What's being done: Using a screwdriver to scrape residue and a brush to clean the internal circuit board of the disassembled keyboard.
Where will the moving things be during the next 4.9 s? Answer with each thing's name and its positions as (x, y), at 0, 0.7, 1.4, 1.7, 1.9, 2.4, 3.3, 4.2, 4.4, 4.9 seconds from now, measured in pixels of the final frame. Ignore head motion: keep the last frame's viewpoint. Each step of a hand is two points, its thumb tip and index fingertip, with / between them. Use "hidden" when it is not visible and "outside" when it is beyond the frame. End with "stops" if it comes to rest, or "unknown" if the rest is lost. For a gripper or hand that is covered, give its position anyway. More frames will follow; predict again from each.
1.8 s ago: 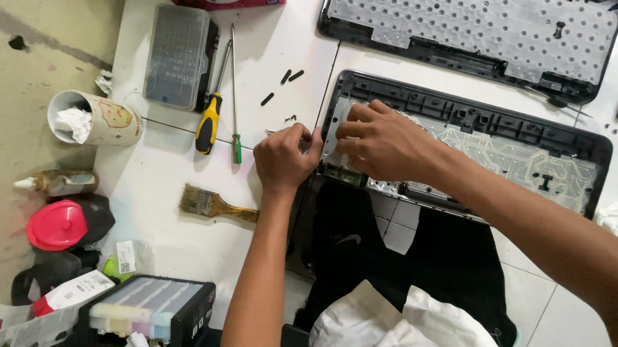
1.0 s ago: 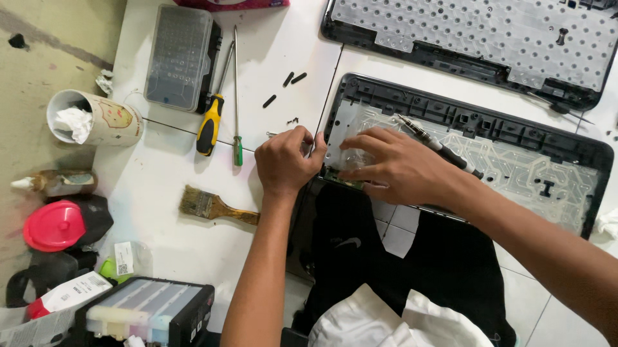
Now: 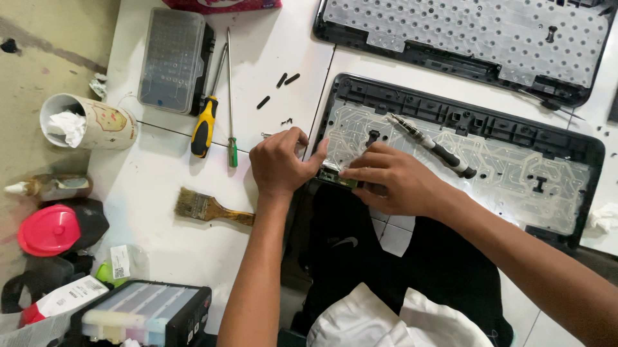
small green circuit board: (337, 177) (335, 175) (330, 180) (330, 181) (334, 182) (343, 188) (337, 182) (319, 180) stops
left hand: (327, 146)/(306, 152) (325, 143)/(305, 152) (326, 146)/(306, 153) (327, 145)/(306, 153) (326, 142)/(305, 152) (339, 181)/(309, 157) (328, 181)/(307, 151) (306, 181)/(311, 146) stops
right hand: (353, 196)/(344, 183) (349, 186)/(347, 182) (342, 183)/(336, 182) (342, 184)/(339, 183) (352, 186)/(348, 183) (353, 188)/(352, 183) (348, 183)/(348, 181) (328, 181)/(340, 182) stops

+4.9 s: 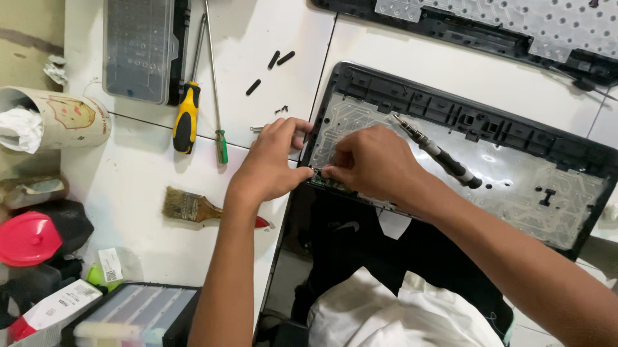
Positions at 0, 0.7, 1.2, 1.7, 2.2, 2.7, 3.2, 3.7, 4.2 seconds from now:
black and silver precision screwdriver: (436, 152) (435, 147) (438, 140) (439, 136) (441, 137) (448, 137) stops
small green circuit board: (321, 177) (336, 181) (336, 181) (344, 184) (345, 184) (347, 184) (341, 186) (334, 183) (345, 185)
left hand: (306, 179)/(310, 137) (306, 168)/(315, 136) (310, 171)/(315, 135) (348, 189)/(312, 107) (345, 190)/(335, 119) (336, 203)/(351, 182) (336, 200)/(349, 183) (345, 198)/(354, 185) (344, 185)/(348, 186)
right hand: (331, 178)/(345, 178) (439, 171)/(452, 149) (439, 159)/(452, 144) (437, 156)/(451, 140) (438, 156)/(450, 139) (439, 154)/(447, 139) stops

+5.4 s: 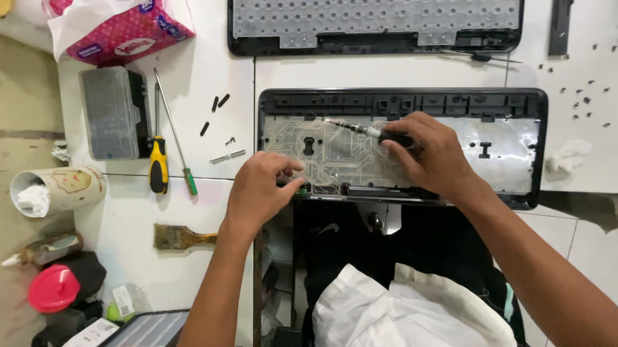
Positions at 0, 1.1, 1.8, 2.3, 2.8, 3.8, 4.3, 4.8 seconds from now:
black and silver precision screwdriver: (375, 132) (583, 70) outside outside outside outside stops
transparent keyboard circuit membrane: (391, 154) (391, 154) (391, 154) (391, 154) (389, 154) (426, 149) (419, 148) (411, 146)
small green circuit board: (298, 190) (286, 189) stops
left hand: (299, 187)/(303, 175) (426, 141)/(420, 126) (487, 142)/(487, 134) (489, 137)/(488, 127) (483, 129)/(481, 129) (470, 93)/(468, 91) (442, 88)/(441, 87) (420, 81)/(414, 77)
right hand: (386, 146)/(385, 134) (587, 96)/(603, 75) outside outside outside (523, 176)/(543, 156) (481, 201)/(492, 173) (478, 205)/(480, 186)

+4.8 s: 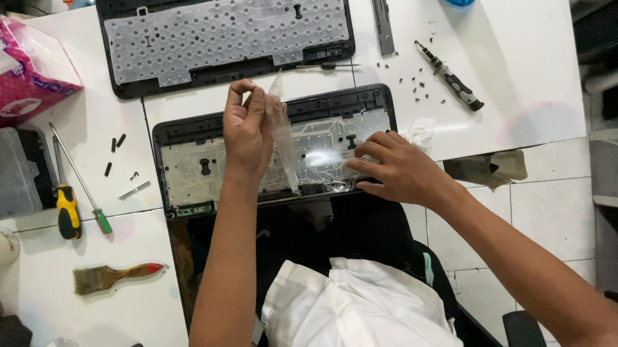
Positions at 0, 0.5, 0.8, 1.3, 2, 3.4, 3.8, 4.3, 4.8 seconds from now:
transparent keyboard circuit membrane: (285, 149) (287, 152) (294, 152) (271, 156) (277, 173) (243, 168) (217, 176) (250, 161) (226, 175)
left hand: (259, 95)/(255, 92) (280, 92)/(275, 90) (327, 160)/(299, 99) (252, 178)/(246, 152) (300, 200)/(300, 179) (300, 167)/(273, 162) (265, 192)/(241, 183) (207, 199)/(175, 190) (303, 202)/(294, 179)
right hand: (356, 188)/(349, 172) (357, 163)/(353, 162) (350, 155)/(348, 159) (314, 165)/(338, 110) (249, 191)/(243, 166) (271, 162)/(234, 176) (243, 153)/(208, 168) (267, 142)/(238, 156) (225, 157)/(194, 174)

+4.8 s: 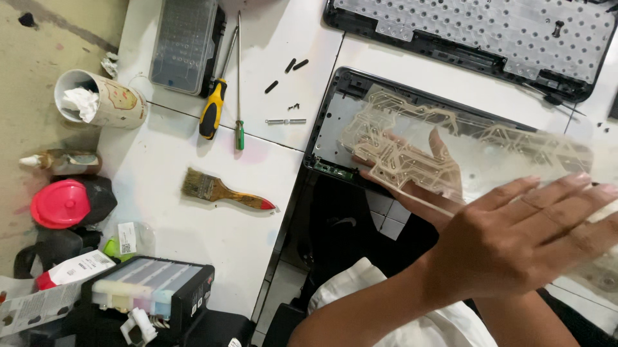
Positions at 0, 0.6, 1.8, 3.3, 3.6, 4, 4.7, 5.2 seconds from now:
transparent keyboard circuit membrane: (488, 169) (501, 220) (516, 172) (471, 24) (463, 32) (450, 38) stops
left hand: (595, 243)/outside (592, 326)/(589, 322) (523, 187)/(535, 159) (357, 16)/outside (345, 31)/(343, 7) (316, 75)/(322, 61) (319, 77)/(326, 66) (318, 79)/(327, 71)
right hand: (429, 139)/(376, 138) (557, 135)/(478, 122) outside unknown

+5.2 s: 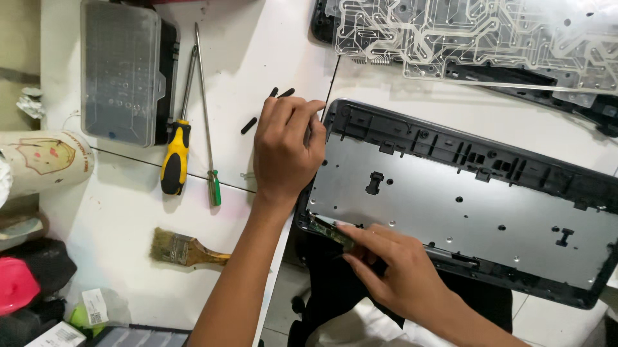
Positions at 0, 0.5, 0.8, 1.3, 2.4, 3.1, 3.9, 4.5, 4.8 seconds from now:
small green circuit board: (331, 232) (326, 224) (326, 231) (327, 234) (328, 230) (337, 218) (328, 224) (332, 227) (334, 223)
right hand: (348, 265)/(336, 233) (344, 241)/(338, 224) (332, 246)/(336, 237) (337, 270)/(344, 255) (355, 281)/(342, 259) (351, 234)/(358, 224) (350, 241)/(348, 226) (362, 235)/(362, 236) (366, 229)/(364, 231)

